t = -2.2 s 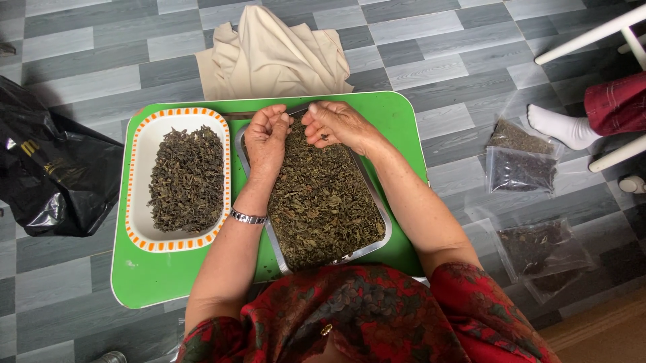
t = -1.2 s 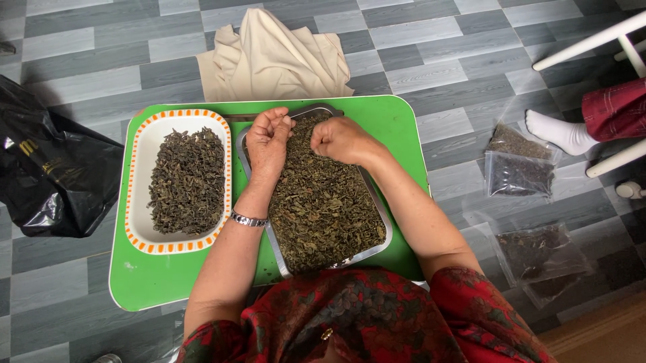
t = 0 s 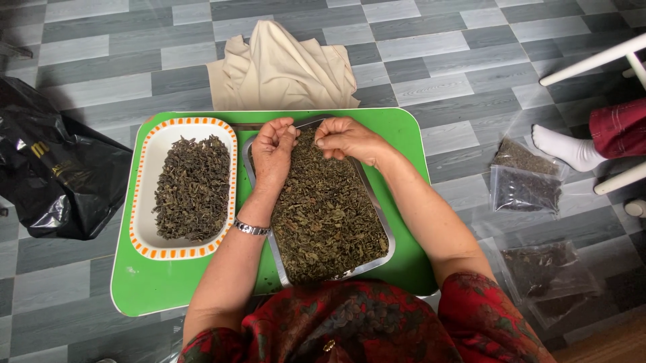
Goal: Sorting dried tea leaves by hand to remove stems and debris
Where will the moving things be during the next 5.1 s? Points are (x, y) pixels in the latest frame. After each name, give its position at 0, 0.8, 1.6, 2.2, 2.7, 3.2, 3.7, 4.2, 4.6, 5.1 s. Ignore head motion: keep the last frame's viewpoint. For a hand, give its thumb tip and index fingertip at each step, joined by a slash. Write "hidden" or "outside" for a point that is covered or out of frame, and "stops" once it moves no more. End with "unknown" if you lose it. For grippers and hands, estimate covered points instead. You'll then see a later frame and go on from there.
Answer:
left hand: (293, 127)/(291, 119) (288, 130)/(288, 121) (276, 133)/(286, 126) (309, 176)/(303, 171) (304, 174)/(304, 172) (296, 147)/(301, 150) (275, 140)/(280, 138) (277, 134)/(284, 133) (278, 133)/(288, 134) (312, 168)/(318, 166)
right hand: (318, 143)/(318, 142) (305, 169)/(295, 166) (307, 159)/(301, 159) (327, 133)/(318, 138) (323, 126)/(317, 142) (315, 145)/(315, 147) (313, 169)/(304, 165) (316, 147)/(310, 146) (323, 137)/(313, 136) (329, 117)/(323, 136)

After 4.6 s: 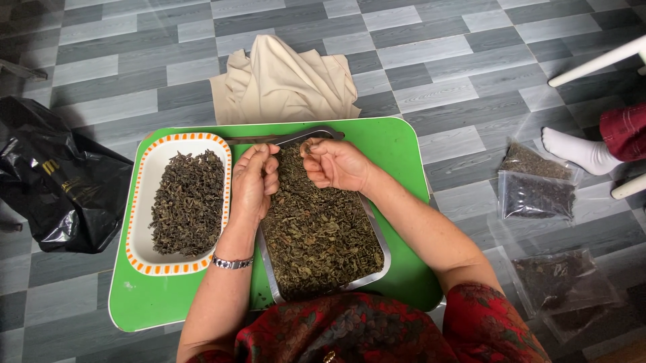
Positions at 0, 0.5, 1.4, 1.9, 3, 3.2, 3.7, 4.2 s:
left hand: (266, 148)/(276, 149) (302, 182)/(308, 180) (305, 188)/(308, 185) (306, 187)/(305, 184) (291, 156)/(295, 159) (267, 148)/(266, 148) (268, 154)/(268, 142) (285, 156)/(285, 147)
right hand: (311, 151)/(301, 150) (317, 131)/(312, 150) (313, 134)/(310, 151) (312, 134)/(310, 152) (314, 150)/(312, 157) (322, 166)/(318, 171) (310, 166)/(307, 173) (316, 176)/(306, 166)

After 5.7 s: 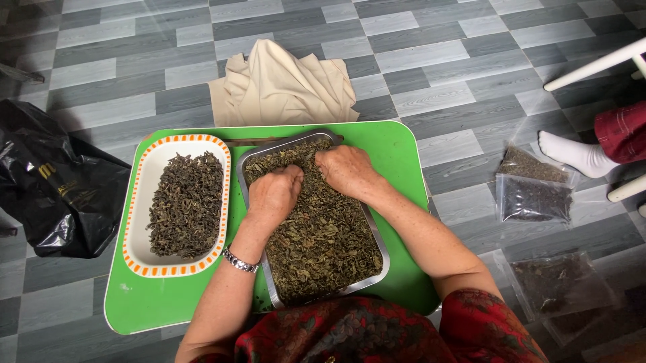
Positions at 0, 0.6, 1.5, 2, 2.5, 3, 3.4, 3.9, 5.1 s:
left hand: (298, 180)/(301, 178) (288, 164)/(296, 160) (297, 171)/(300, 164) (290, 184)/(300, 182) (280, 176)/(282, 162) (284, 178)/(292, 171) stops
right hand: (323, 165)/(319, 171) (319, 166)/(316, 172) (324, 164)/(317, 168) (322, 158)/(318, 155) (327, 157)/(315, 163) (305, 149)/(293, 145) (296, 155)/(286, 153) (299, 157)/(295, 157) (304, 157)/(298, 159)

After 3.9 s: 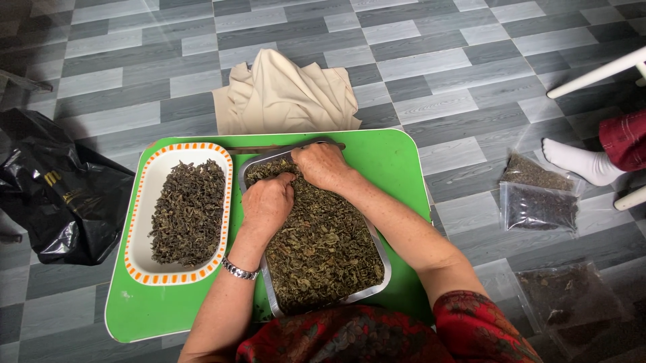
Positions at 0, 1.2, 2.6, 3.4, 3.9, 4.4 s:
left hand: (287, 186)/(294, 179) (288, 187)/(293, 180) (288, 187)/(293, 178) (291, 184)/(293, 177) (303, 191)/(315, 185) (287, 189)/(292, 181)
right hand: (301, 164)/(297, 165) (306, 164)/(300, 167) (317, 168)/(317, 173) (328, 173)/(325, 176) (324, 167)/(322, 169) (308, 169)/(306, 171)

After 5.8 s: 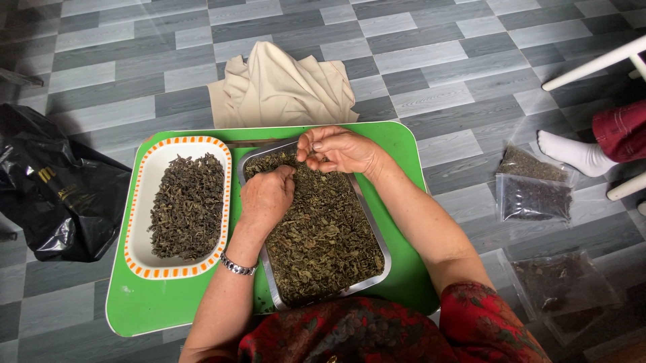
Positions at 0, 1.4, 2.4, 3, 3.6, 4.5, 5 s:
left hand: (288, 177)/(293, 172) (294, 182)/(299, 175) (285, 180)/(290, 173) (284, 178)/(288, 172) (295, 180)/(296, 173) (302, 165)/(298, 161) (300, 166)/(296, 163)
right hand: (313, 146)/(301, 146) (308, 151)/(308, 152) (304, 166)/(298, 170) (298, 177)/(300, 174) (305, 167)/(306, 167) (300, 153)/(303, 165) (299, 153)/(302, 165)

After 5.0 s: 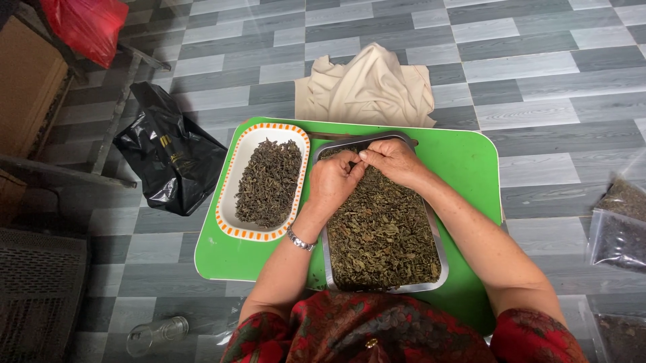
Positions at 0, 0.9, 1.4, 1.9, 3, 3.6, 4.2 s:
left hand: (363, 163)/(359, 160) (346, 149)/(348, 155) (329, 148)/(338, 150) (316, 150)/(323, 150) (318, 149)/(324, 150) (330, 145)/(338, 147) (363, 168)/(363, 164)
right hand: (364, 152)/(365, 163) (373, 135)/(372, 140) (374, 145)/(365, 143) (360, 172)/(351, 175) (368, 159)/(365, 163) (357, 173)/(353, 172) (372, 138)/(371, 145)

